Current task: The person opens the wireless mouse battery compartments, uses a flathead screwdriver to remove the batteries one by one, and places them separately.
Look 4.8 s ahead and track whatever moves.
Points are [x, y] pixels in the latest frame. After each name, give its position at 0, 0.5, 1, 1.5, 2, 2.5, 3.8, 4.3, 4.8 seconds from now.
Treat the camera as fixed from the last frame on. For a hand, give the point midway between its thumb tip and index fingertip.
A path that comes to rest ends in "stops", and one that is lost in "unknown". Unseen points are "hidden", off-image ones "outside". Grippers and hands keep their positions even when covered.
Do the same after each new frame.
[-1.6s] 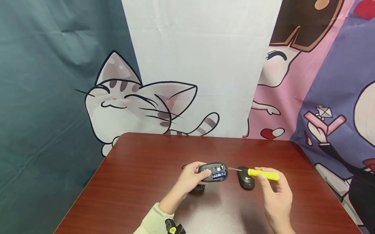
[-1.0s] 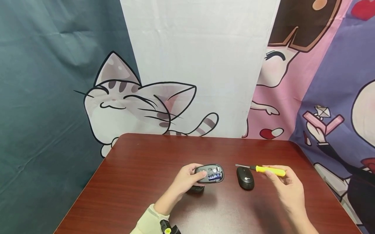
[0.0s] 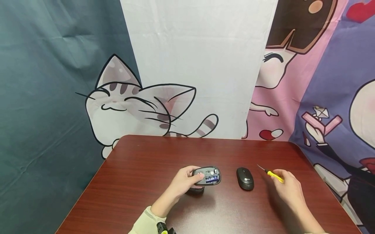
yellow-handled flathead screwdriver: [271, 174] [271, 177] [268, 182] [267, 183] hidden hidden [267, 183] stops
black wireless mouse: [206, 175] [206, 174] [206, 174] [208, 176] [211, 177] [214, 178] [217, 179] stops
blue battery: [212, 179] [212, 176] [212, 177] [214, 178] [217, 180] [220, 181] [223, 182] stops
left hand: [203, 174] [203, 172] [203, 172] [206, 174] [207, 175] [210, 176] [212, 176] [213, 177] [214, 180]
right hand: [275, 175] [274, 179] [269, 185] [267, 186] [259, 173] [242, 176] [229, 184] [229, 186] [232, 184]

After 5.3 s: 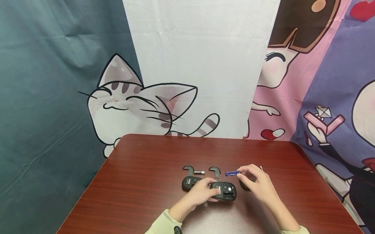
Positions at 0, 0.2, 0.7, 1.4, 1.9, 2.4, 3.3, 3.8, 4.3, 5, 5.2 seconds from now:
left hand: [220, 190] [221, 191] [220, 190] [219, 189] [219, 188] [218, 189] [215, 187] [226, 181] [240, 179] [245, 180] [245, 182]
right hand: [238, 175] [238, 173] [234, 171] [229, 172] [230, 173] [232, 175] [232, 172] [241, 168] [248, 173] [250, 179] [250, 181]

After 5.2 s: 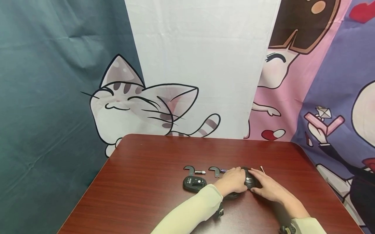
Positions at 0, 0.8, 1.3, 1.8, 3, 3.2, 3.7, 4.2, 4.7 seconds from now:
black wireless mouse: [250, 179] [250, 177] [248, 167] [240, 168] [219, 189] stops
black hook-shaped battery cover: hidden hidden hidden [240, 162] [223, 178] stops
left hand: [245, 182] [246, 179] [246, 168] [239, 165] [217, 177] [217, 178] [216, 178] [217, 182] [216, 183]
right hand: [250, 181] [252, 177] [252, 168] [245, 167] [221, 184] [222, 185] [220, 185] [220, 183] [225, 176]

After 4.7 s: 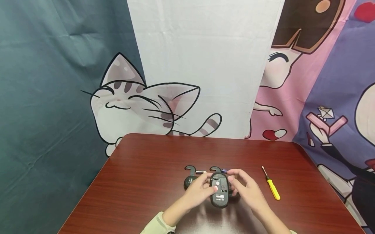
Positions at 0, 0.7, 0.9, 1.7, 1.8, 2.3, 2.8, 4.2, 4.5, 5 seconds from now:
black hook-shaped battery cover: [223, 178] [222, 178] [222, 178] [224, 175] [225, 174] [234, 168] [241, 167] [244, 169] [242, 169] [240, 169]
right hand: [227, 176] [224, 178] [224, 179] [227, 180] [227, 180] [236, 173] [243, 171] stops

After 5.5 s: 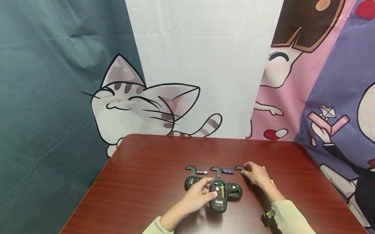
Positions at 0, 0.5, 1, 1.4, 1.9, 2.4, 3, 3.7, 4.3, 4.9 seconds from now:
yellow-handled flathead screwdriver: [271, 183] [271, 183] [271, 183] [271, 183] [271, 183] [271, 185] [272, 183] [279, 168] [274, 168] [270, 179]
black wireless mouse: [219, 196] [219, 196] [217, 195] [217, 194] [217, 194] [215, 192] [212, 190] [214, 188] [215, 187] [216, 184]
left hand: [217, 189] [217, 189] [216, 189] [216, 186] [215, 187] [213, 183] [213, 179] [216, 185] [216, 184] [216, 181]
right hand: [244, 170] [244, 171] [252, 172] [264, 174] [270, 179] [271, 188] [275, 187] [281, 172] [280, 170] [274, 176]

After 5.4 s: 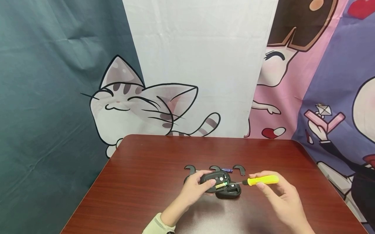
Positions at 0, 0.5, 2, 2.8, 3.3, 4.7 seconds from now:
yellow-handled flathead screwdriver: [253, 181] [246, 184] [246, 180] [244, 178] [245, 174] [264, 170]
black wireless mouse: [215, 181] [215, 180] [210, 177] stops
green and gold battery: [221, 185] [221, 184] [215, 182] [214, 182] [214, 180] [217, 183]
left hand: [215, 178] [215, 177] [209, 173] [208, 173] [209, 173] [210, 176]
right hand: [257, 181] [247, 185] [252, 179] [251, 178] [252, 174] [266, 173]

